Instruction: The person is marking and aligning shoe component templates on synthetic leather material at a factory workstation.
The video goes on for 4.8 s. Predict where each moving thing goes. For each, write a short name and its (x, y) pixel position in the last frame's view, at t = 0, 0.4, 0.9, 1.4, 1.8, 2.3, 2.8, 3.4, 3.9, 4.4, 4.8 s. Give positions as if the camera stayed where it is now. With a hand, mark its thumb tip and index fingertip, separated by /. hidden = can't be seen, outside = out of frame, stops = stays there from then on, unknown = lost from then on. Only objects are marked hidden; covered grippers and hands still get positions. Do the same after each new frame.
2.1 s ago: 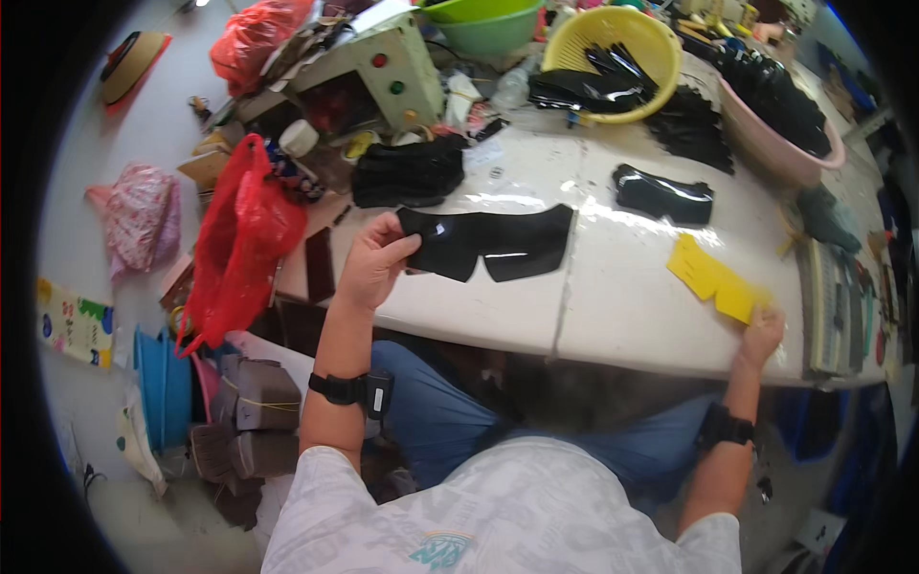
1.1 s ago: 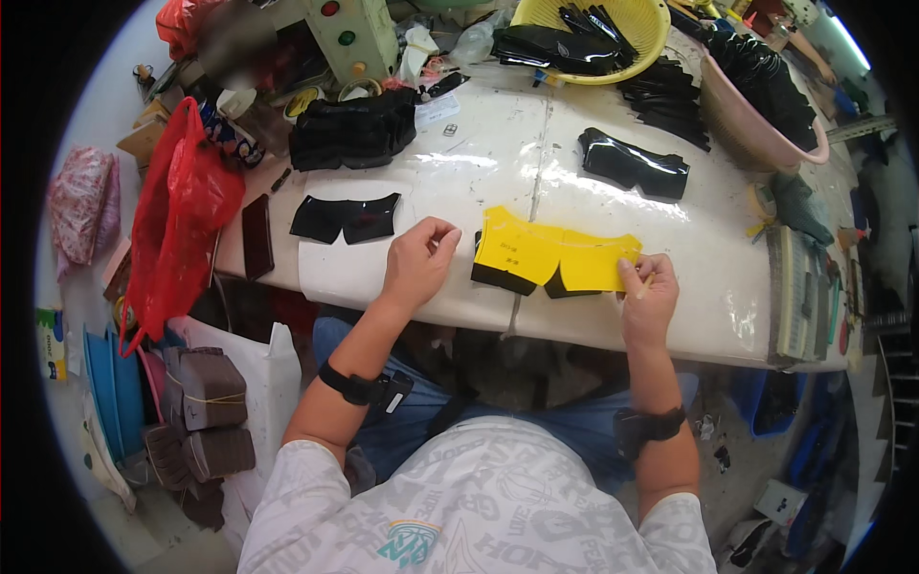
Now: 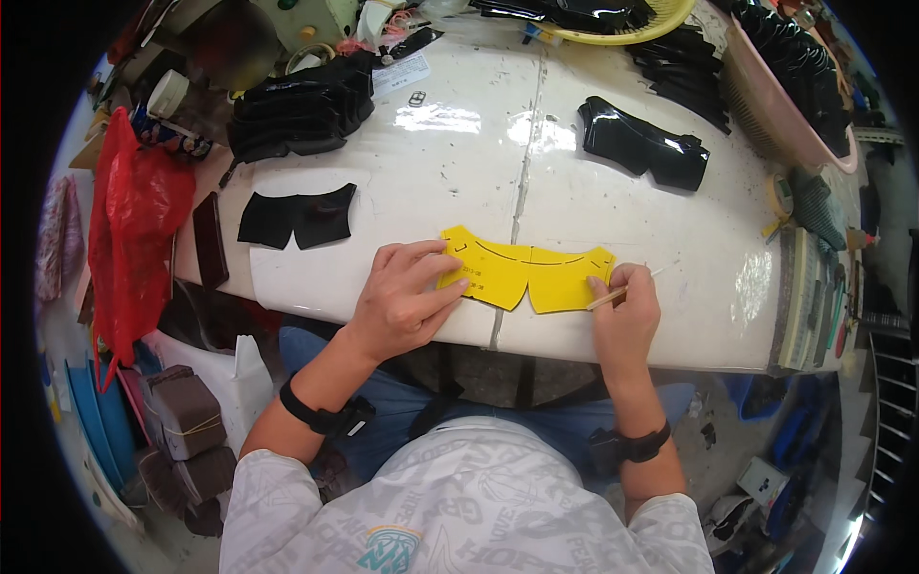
left hand: (451, 297)/(462, 287) (449, 296)/(459, 286) (451, 297)/(458, 285) (453, 298)/(458, 288) (453, 300)/(458, 288) (451, 299)/(458, 289) (465, 303)/(475, 284) (508, 336)/(518, 292) (515, 343)/(526, 292) stops
right hand: (592, 284)/(615, 282) (594, 280)/(616, 280) (595, 281)/(616, 281) (608, 274)/(622, 279) (612, 271)/(622, 280) (614, 269)/(621, 280) (612, 274)/(619, 280) (607, 271)/(614, 273) (613, 279)/(611, 267) stops

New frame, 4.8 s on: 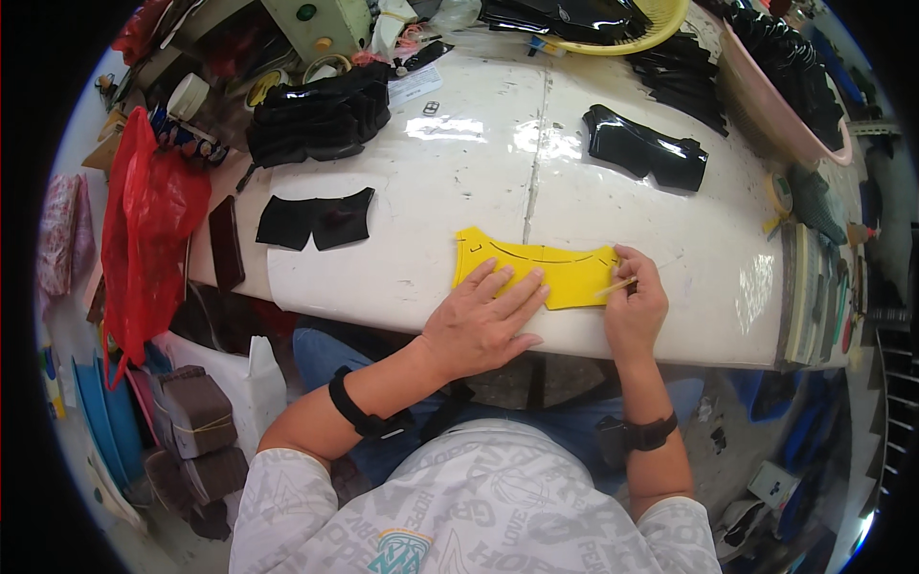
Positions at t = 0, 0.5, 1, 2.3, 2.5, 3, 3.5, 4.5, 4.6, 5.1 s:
yellow shoe template: (540, 267) (542, 267) (540, 267) (519, 262) (507, 259) (498, 265) (497, 265) (500, 267) stops
thin marking pen: (629, 281) (631, 280) (631, 279) (553, 236) (550, 242) (545, 242) (536, 244) (543, 240) (543, 239) (547, 227)
left hand: (532, 340)/(544, 292) (533, 340)/(539, 300) (530, 340)/(538, 303) (543, 342)/(543, 303) (522, 343)/(523, 302) (505, 326)/(491, 294) (510, 331)/(490, 302) stops
right hand: (625, 282)/(620, 273) (624, 281)/(622, 273) (624, 282)/(621, 270) (521, 240)/(520, 239) (517, 241)/(520, 237) (507, 242)/(511, 245) (497, 245)/(503, 245) (506, 239)/(511, 245) (506, 239)/(509, 244) (515, 229)/(520, 234)

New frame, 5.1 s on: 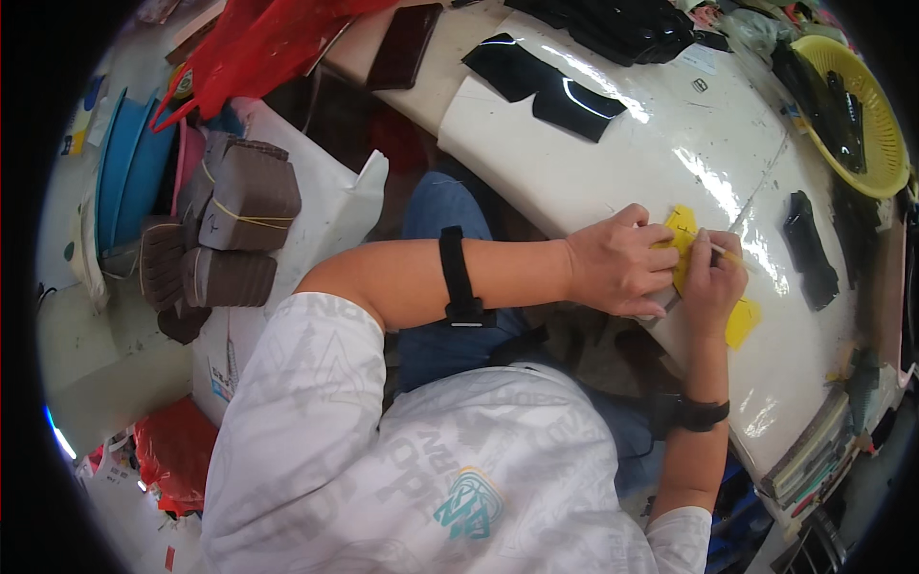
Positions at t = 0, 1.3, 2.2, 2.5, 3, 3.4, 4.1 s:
yellow shoe template: (684, 255) (675, 261) (691, 271) (683, 268) (683, 268) (690, 272) (698, 276)
thin marking pen: (725, 253) (710, 244) (730, 274) (728, 264) (726, 262) (730, 276) (736, 289)
left hand: (653, 311)/(652, 275) (657, 223)/(677, 210) (638, 241)/(664, 237) (641, 243)/(666, 246) stops
right hand: (701, 233)/(699, 239) (689, 228)/(689, 235) (713, 254)/(710, 254) (701, 241)/(701, 244) (700, 239)/(701, 245) (706, 256)/(704, 262) (715, 270)/(713, 276)

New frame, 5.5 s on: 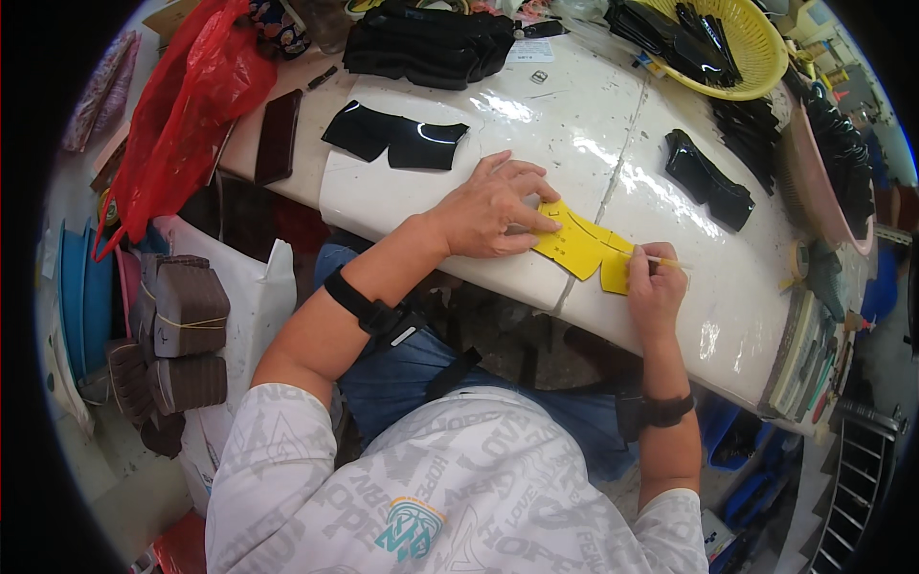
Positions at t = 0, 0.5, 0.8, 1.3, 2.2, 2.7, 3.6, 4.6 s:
yellow shoe template: hidden (600, 250) (601, 250) (600, 250) (601, 252) (599, 251) (567, 263) (561, 266)
glossy black leather piece: hidden hidden hidden hidden hidden hidden (602, 242) (705, 185)
thin marking pen: (661, 260) (676, 266) (677, 267) (682, 266) (703, 296) (677, 305) (678, 280) (755, 224)
right hand: (636, 250)/(636, 257) (651, 254)/(651, 260) (651, 254)/(651, 259) (659, 254)/(658, 260) (687, 276)/(687, 269) (659, 274)/(669, 276) (656, 263)/(671, 265) (740, 207)/(751, 213)

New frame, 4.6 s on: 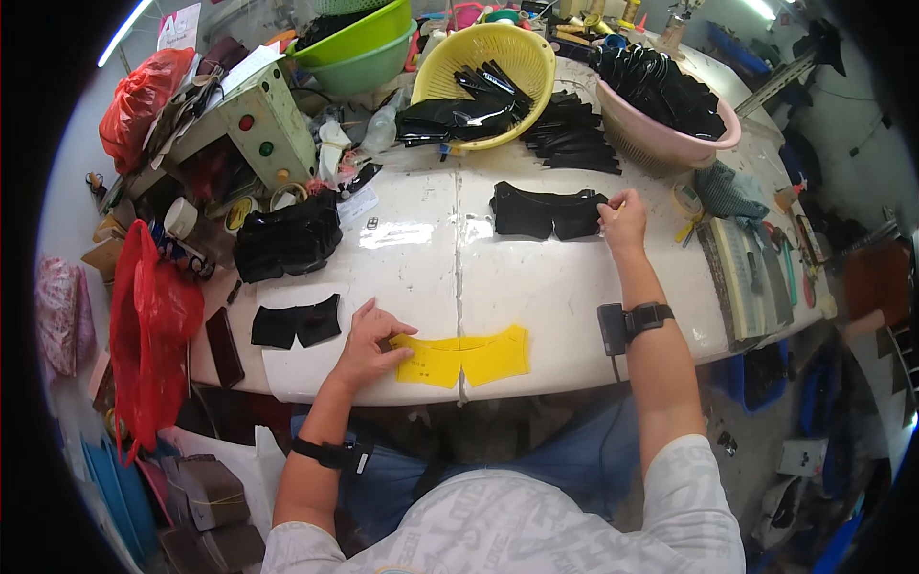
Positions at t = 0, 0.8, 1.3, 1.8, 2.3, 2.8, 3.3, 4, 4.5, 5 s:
yellow shoe template: (462, 357) (491, 336) (496, 330) (513, 329) (510, 347) (493, 338) (477, 328) stops
glossy black leather piece: (296, 323) (296, 323) (306, 317) (336, 307) (464, 320) (469, 313) hidden hidden hidden hidden
thin marking pen: (620, 208) (579, 347) (584, 346) (603, 340) (605, 343) (597, 345) (559, 338) (547, 342) stops
left hand: (407, 352)/(410, 337) (439, 333)/(438, 310) (277, 322)/(260, 305) (313, 320)/(307, 298) (421, 319)/(418, 312) (416, 309)/(419, 306) (408, 311)/(415, 307) (396, 323)/(399, 310) (420, 362)/(424, 354) (418, 360)/(423, 353)
right hand: (598, 205)/(610, 202) (551, 326)/(551, 326) (551, 325)/(552, 327) (570, 324)/(570, 323) (567, 328)/(570, 327) (556, 328)/(556, 329) (538, 320)/(545, 323) (533, 321)/(540, 326) (535, 322)/(544, 325) (530, 327)/(549, 325)

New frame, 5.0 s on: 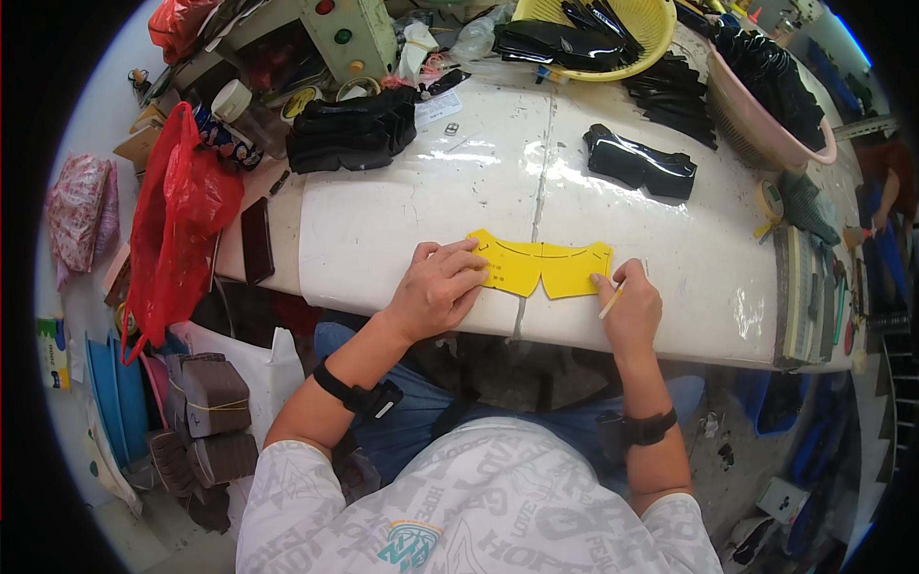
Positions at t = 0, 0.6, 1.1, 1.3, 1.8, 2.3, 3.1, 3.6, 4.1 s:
yellow shoe template: (540, 264) (540, 265) (542, 265) (542, 266) (540, 273) (540, 275) (542, 273) (528, 264) (502, 267)
thin marking pen: (613, 298) (608, 304) (609, 304) (611, 302) (618, 310) (626, 309) (629, 306) (578, 307) (537, 264)
left hand: (474, 285)/(482, 278) (473, 285)/(484, 277) (479, 285)/(482, 275) (475, 291)/(476, 275) (466, 301)/(473, 275) (467, 303)/(469, 275) (469, 295)/(475, 275) (479, 296)/(484, 275) (481, 296)/(485, 278)
right hand: (598, 278)/(618, 281) (598, 280)/(610, 275) (598, 281)/(613, 271) (600, 288)/(610, 276) (595, 308)/(606, 289) (595, 308)/(611, 291) (597, 304)/(612, 288) (536, 281)/(527, 258) (504, 258)/(505, 257)

